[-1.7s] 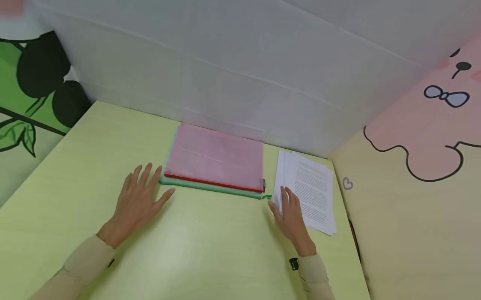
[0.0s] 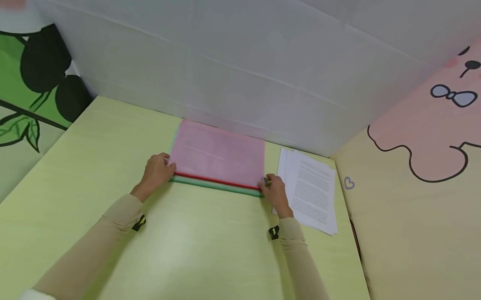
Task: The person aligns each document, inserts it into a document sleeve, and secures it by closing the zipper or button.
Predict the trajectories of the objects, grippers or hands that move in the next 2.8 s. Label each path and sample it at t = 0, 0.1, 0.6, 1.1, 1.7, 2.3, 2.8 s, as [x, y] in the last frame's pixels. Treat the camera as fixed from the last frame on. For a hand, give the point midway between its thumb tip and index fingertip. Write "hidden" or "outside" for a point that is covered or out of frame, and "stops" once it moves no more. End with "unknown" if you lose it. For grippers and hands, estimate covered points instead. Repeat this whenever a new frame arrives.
pink mesh document sleeve with red zipper: [219, 154] [219, 154] [219, 154] [219, 155] [219, 159] [215, 170] [219, 192]
left hand: [166, 160] [164, 160] [165, 162] [165, 159] [164, 163] [160, 181] [163, 215]
right hand: [255, 179] [255, 180] [254, 180] [254, 177] [256, 180] [257, 188] [262, 203]

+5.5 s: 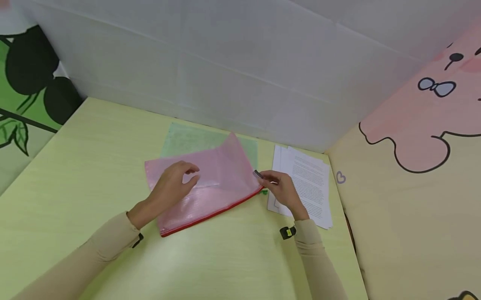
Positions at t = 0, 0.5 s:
left hand: [192, 175] [219, 168]

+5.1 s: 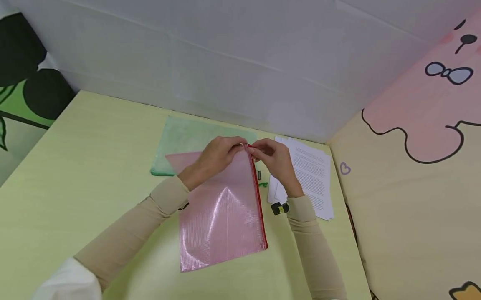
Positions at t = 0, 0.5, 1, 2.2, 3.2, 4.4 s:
left hand: [239, 146] [242, 154] [239, 149] [236, 151] [235, 151] [226, 144]
right hand: [244, 149] [246, 152] [244, 150] [241, 154] [241, 161] [244, 174]

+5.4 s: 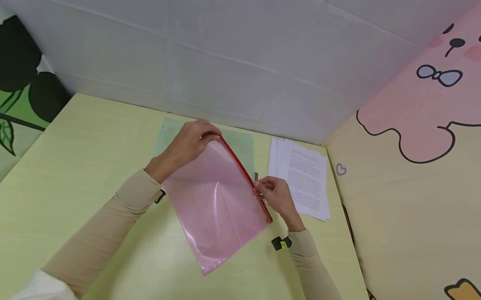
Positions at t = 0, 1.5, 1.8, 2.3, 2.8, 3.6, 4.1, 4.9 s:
pink mesh document sleeve with red zipper: [212, 197] [207, 192] [206, 191] [205, 191] [207, 195] [201, 194] stops
left hand: [213, 138] [198, 131] [195, 130] [193, 129] [193, 133] [196, 137] [199, 139] [213, 135]
right hand: [247, 185] [262, 204] [264, 206] [268, 209] [271, 213] [260, 209] [249, 201] [244, 217]

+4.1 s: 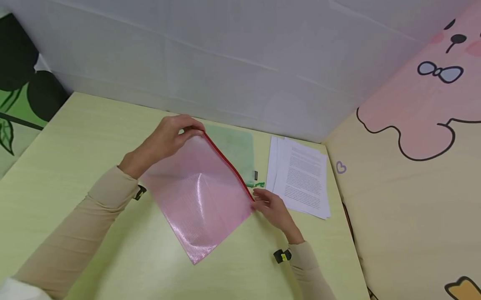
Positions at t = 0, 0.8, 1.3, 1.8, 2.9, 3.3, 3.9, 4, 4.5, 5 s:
pink mesh document sleeve with red zipper: [198, 189] [199, 189] [198, 188] [200, 191] [205, 210] [205, 209] [205, 203] [206, 202] [206, 200] [206, 204]
left hand: [196, 134] [210, 131] [219, 133] [228, 142] [239, 162] [243, 165] [236, 198] [237, 203] [236, 206] [240, 210]
right hand: [246, 197] [241, 213] [235, 218] [234, 223] [240, 233] [240, 233] [236, 227] [236, 226] [237, 225] [257, 214]

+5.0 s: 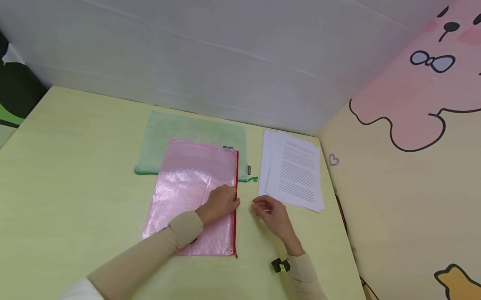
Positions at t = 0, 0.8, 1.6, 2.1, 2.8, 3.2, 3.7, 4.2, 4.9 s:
left hand: [228, 200] [249, 182] [259, 173] [261, 173] [263, 177] [264, 177] [262, 173] [261, 172] [257, 171]
right hand: [246, 204] [277, 187] [296, 182] [306, 184] [307, 187] [307, 187] [310, 185] stops

